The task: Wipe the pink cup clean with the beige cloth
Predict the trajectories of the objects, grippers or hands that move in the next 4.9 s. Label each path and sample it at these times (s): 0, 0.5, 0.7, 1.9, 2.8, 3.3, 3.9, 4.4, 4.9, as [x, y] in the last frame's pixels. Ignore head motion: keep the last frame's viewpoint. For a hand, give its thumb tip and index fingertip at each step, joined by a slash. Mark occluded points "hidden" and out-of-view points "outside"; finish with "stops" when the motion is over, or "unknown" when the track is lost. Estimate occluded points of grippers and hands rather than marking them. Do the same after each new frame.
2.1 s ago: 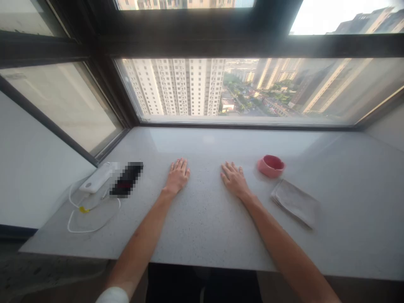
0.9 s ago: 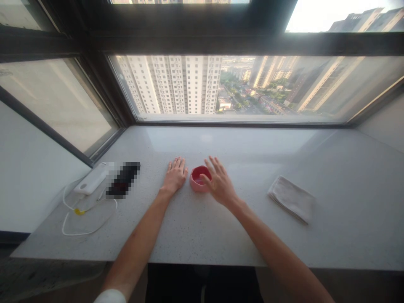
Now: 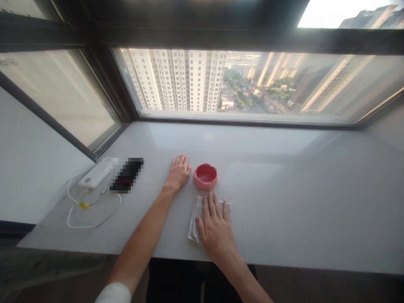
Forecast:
pink faceted cup: [205, 177] [205, 177] [205, 177] [205, 177] [204, 172] [208, 176] [219, 137] [219, 148] [227, 153]
beige cloth: [205, 220] [211, 222] [211, 222] [220, 209] [202, 178] [221, 175] [240, 140] [240, 147] [249, 143]
right hand: [195, 218]/[201, 197] [234, 180]/[236, 171] [234, 181]/[236, 171] [227, 206]/[216, 215] [206, 185]/[197, 179] [212, 178]/[214, 183] [235, 139]/[229, 140] [240, 130]/[241, 158] [249, 129]/[241, 154]

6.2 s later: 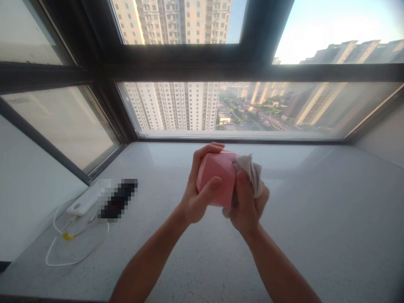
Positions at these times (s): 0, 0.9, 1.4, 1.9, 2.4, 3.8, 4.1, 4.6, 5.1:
pink faceted cup: [217, 178] [218, 179] [227, 178] [224, 184] [218, 179] [224, 178] [219, 179] [222, 176] [227, 182]
beige cloth: [248, 176] [248, 172] [248, 161] [246, 164] [251, 181] [250, 164] [249, 182] [248, 164] [251, 161]
left hand: [224, 188]/[219, 153] [227, 200]/[218, 159] [242, 226]/[225, 152] [236, 227]/[225, 169] [224, 191]/[222, 151] [231, 196]/[221, 152] [222, 175]/[222, 149] [231, 194]/[222, 144] [241, 221]/[226, 160]
right hand: [236, 167]/[234, 190] [236, 167]/[232, 191] [247, 158]/[235, 172] [244, 162]/[235, 181] [237, 174]/[235, 199] [242, 165]/[234, 183] [232, 177]/[236, 197] [242, 163]/[234, 181] [250, 161]/[240, 183]

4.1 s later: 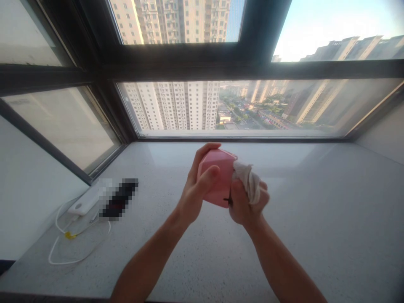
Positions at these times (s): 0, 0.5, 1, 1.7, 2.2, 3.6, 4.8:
pink faceted cup: [217, 178] [220, 175] [225, 181] [219, 175] [229, 174] [224, 178] [225, 184]
beige cloth: [247, 180] [246, 162] [249, 159] [250, 167] [246, 152] [258, 177] [263, 178]
left hand: [220, 173]/[220, 147] [228, 192]/[220, 142] [238, 218]/[223, 158] [226, 182]/[219, 150] [239, 212]/[222, 144] [223, 189]/[217, 143] [227, 202]/[221, 151]
right hand: [230, 176]/[234, 195] [240, 161]/[233, 179] [248, 159]/[239, 181] [239, 165]/[235, 184] [246, 155]/[233, 166] [244, 171]/[242, 190] [245, 172]/[246, 194]

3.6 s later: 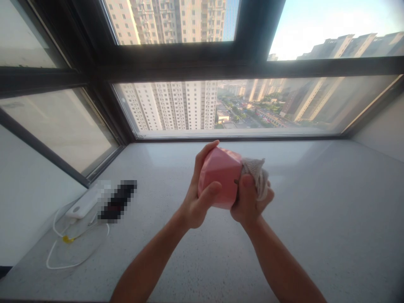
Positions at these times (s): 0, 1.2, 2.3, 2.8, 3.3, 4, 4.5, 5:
pink faceted cup: [220, 178] [221, 184] [221, 181] [224, 186] [219, 182] [221, 189] [219, 183] [217, 184]
beige cloth: [254, 176] [258, 177] [248, 160] [247, 157] [254, 177] [239, 157] [250, 166] [249, 173]
left hand: [219, 189]/[213, 143] [222, 202]/[217, 151] [226, 200]/[214, 155] [234, 220]/[215, 164] [221, 190]/[217, 152] [236, 223]/[213, 166] [230, 205]/[218, 162] [223, 183]/[216, 153]
right hand: [240, 171]/[238, 190] [241, 172]/[242, 193] [238, 163]/[237, 185] [244, 160]/[236, 178] [242, 175]/[240, 197] [238, 160]/[228, 177] [238, 166]/[232, 186] [235, 168]/[238, 193]

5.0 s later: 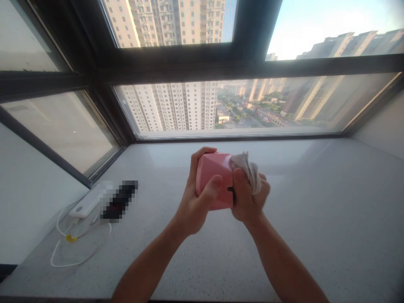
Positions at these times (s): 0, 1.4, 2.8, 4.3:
pink faceted cup: [215, 181] [218, 176] [220, 193] hidden
beige cloth: [247, 171] [252, 172] [245, 162] [245, 162]
left hand: [221, 180]/[215, 151] [224, 185]/[213, 144] [228, 209]/[216, 159] unknown
right hand: [233, 166]/[236, 190] [236, 164]/[237, 183] [233, 167]/[227, 184] [237, 161]/[235, 184]

